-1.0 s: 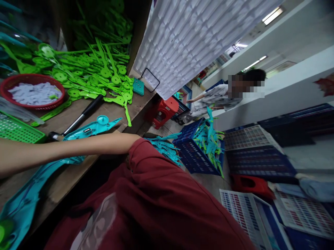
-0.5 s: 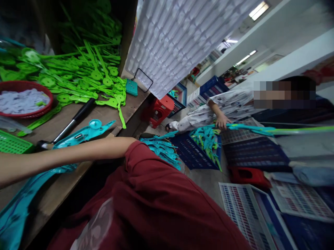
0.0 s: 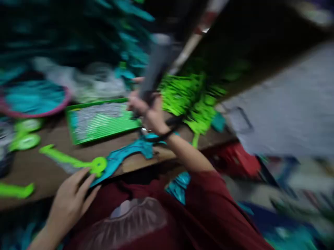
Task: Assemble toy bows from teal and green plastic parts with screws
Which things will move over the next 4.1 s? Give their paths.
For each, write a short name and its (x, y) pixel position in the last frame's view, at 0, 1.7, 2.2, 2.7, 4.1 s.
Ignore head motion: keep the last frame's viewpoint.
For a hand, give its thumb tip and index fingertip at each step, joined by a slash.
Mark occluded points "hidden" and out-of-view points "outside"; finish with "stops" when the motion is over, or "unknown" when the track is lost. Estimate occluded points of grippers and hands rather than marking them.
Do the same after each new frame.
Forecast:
dark grey electric screwdriver: (154, 68) (42, 161) (92, 208) (73, 104) (59, 105)
left hand: (98, 186)/(100, 176) (93, 183)/(93, 169) (84, 182)/(92, 174) (101, 182)/(102, 171) (106, 184)/(105, 170)
right hand: (125, 96)/(131, 92) (47, 183)/(42, 154) (67, 205)/(83, 202) (69, 120)/(70, 112) (64, 122)/(63, 115)

